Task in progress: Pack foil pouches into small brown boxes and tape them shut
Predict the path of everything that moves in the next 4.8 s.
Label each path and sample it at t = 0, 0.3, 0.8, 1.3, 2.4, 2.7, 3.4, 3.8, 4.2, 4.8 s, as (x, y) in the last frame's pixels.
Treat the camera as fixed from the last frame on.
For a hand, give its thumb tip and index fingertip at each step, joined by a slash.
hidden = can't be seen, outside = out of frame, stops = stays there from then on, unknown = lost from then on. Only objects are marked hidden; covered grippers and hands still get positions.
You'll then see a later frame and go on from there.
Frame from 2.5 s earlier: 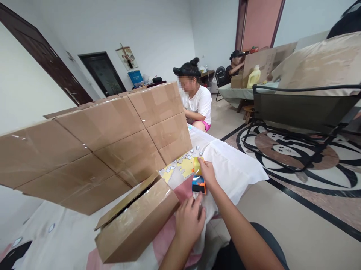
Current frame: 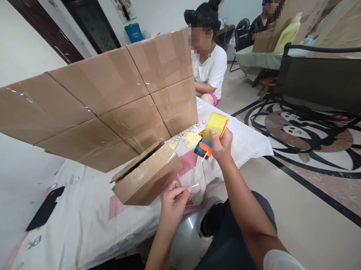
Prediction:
orange and blue tape dispenser with yellow roll: (212, 136) (198, 148) (206, 139) (199, 144) (198, 151) (197, 153) (194, 157) (192, 160) stops
strip of clear tape: (196, 174) (191, 181) (182, 179) (180, 178) (185, 183) (183, 185) (185, 189) stops
left hand: (190, 186)/(193, 197) (190, 186)/(193, 193) (177, 188)/(179, 201) (174, 187)/(174, 200) (180, 182)/(179, 196) (178, 187)/(174, 203) (180, 188)/(178, 203) (182, 188)/(181, 203) stops
right hand: (211, 128)/(207, 132) (205, 121)/(196, 131) (213, 127)/(206, 130) (204, 131)/(197, 134) (210, 127)/(201, 132) (205, 131)/(195, 136) (203, 131)/(196, 134) (200, 133)/(193, 140) (201, 133)/(192, 140) (199, 136)/(192, 140)

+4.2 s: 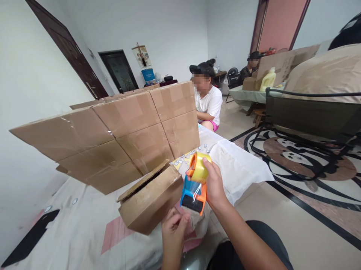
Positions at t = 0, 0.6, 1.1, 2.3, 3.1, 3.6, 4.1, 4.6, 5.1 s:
orange and blue tape dispenser with yellow roll: (196, 182) (197, 180) (201, 172) (210, 166) (204, 167) (198, 170) (197, 172) (197, 174) (209, 167)
strip of clear tape: (191, 213) (188, 212) (189, 207) (190, 199) (188, 201) (190, 200) (192, 203) (193, 204) (189, 210)
left hand: (187, 213)/(185, 230) (185, 213)/(186, 229) (184, 213)/(184, 230) (183, 207)/(181, 225) (183, 207)/(185, 221) (184, 203)/(186, 217) (185, 205)/(187, 218) (185, 208)/(188, 223) (180, 221)/(181, 240)
right hand: (203, 156)/(196, 162) (202, 158)/(196, 162) (206, 154)/(200, 157) (217, 149)/(211, 153) (214, 149)/(207, 152) (207, 149)/(197, 155) unknown

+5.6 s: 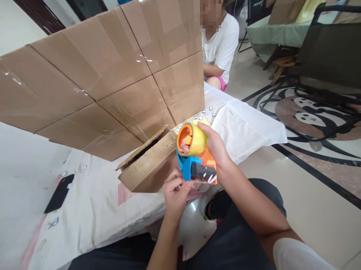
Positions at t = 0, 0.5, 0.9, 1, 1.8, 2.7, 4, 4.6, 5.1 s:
orange and blue tape dispenser with yellow roll: (195, 152) (210, 133) (226, 127) (219, 131) (201, 143) (195, 148) (216, 136) stops
small brown cardboard box: (149, 161) (149, 161) (149, 161) (149, 161) (149, 161) (149, 161) (144, 158) (141, 158) (123, 172)
strip of clear tape: (200, 183) (195, 177) (195, 176) (195, 177) (195, 176) (193, 185) (161, 181) (160, 181) (164, 181)
left hand: (191, 180)/(194, 189) (185, 183)/(187, 195) (183, 183)/(186, 195) (184, 181)/(187, 192) (189, 173)/(191, 182) (184, 174)/(185, 185) (158, 182)/(162, 189) (159, 184)/(164, 191) (165, 185)/(170, 193)
right hand: (201, 116)/(191, 131) (232, 104)/(218, 114) (256, 104)/(230, 113) (243, 104)/(227, 113) (212, 112)/(199, 123) (208, 115)/(196, 130) (213, 119)/(211, 121) (176, 146)/(180, 126) (163, 167)/(164, 126)

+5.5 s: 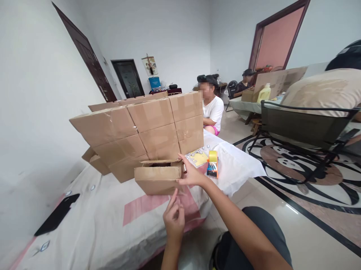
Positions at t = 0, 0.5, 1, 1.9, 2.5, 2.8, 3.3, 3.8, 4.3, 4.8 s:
small brown cardboard box: (159, 178) (166, 190) (164, 188) (163, 193) (163, 193) (163, 193) (163, 193) (163, 193) (161, 198) (162, 189)
strip of clear tape: (180, 202) (131, 195) (138, 177) (152, 198) (180, 206) (179, 198) (177, 198) (176, 195) (188, 185) (186, 183)
left hand: (180, 206)/(184, 217) (130, 192)/(131, 207) (135, 176)/(137, 184) (151, 194)/(150, 204) (179, 210)/(177, 222) (175, 203)/(175, 213) (174, 200)/(171, 211) (164, 199)/(164, 210) (152, 190)/(154, 177) (162, 194)/(161, 180)
right hand: (177, 182)/(179, 154) (179, 187)/(182, 158) (183, 200)/(188, 172) (190, 188)/(191, 189) (181, 203)/(181, 206) (183, 194)/(183, 196) (182, 199)/(180, 202) (187, 188)/(185, 193) (196, 179)/(198, 185) (193, 180)/(196, 186)

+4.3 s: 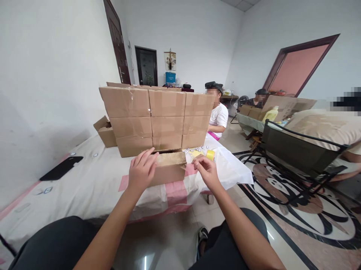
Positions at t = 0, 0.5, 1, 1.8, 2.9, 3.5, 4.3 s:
small brown cardboard box: (164, 167) (164, 164) (163, 165) (160, 165) (160, 165) (159, 165) (155, 166)
strip of clear tape: (187, 165) (186, 163) (184, 164) (170, 164) (162, 166) (159, 165) (159, 155)
left hand: (155, 163)/(158, 154) (160, 172)/(163, 160) (161, 172)/(162, 162) (160, 173)/(162, 161) (163, 171)/(152, 153) (160, 169)/(150, 152) (162, 167)/(150, 152)
right hand: (195, 161)/(196, 167) (193, 162)/(194, 168) (191, 162)/(196, 162) (175, 165)/(175, 163) (165, 166)/(164, 164) (162, 165)/(162, 163) (160, 152)/(160, 155)

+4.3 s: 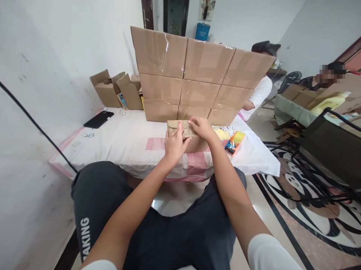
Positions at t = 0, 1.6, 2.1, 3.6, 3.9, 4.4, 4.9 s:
strip of clear tape: (188, 125) (187, 118) (192, 114) (187, 126) (187, 125) stops
left hand: (190, 138)/(181, 119) (190, 139)/(179, 121) (190, 139)/(180, 121) (186, 141)/(184, 127) (187, 143)/(187, 132) (187, 143)/(188, 139) (187, 144)/(189, 140)
right hand: (189, 122)/(188, 125) (188, 117)/(190, 122) (190, 116)/(196, 119) (184, 129)/(190, 123) (184, 130)/(189, 124) (186, 122)/(190, 124) (186, 121)/(190, 125)

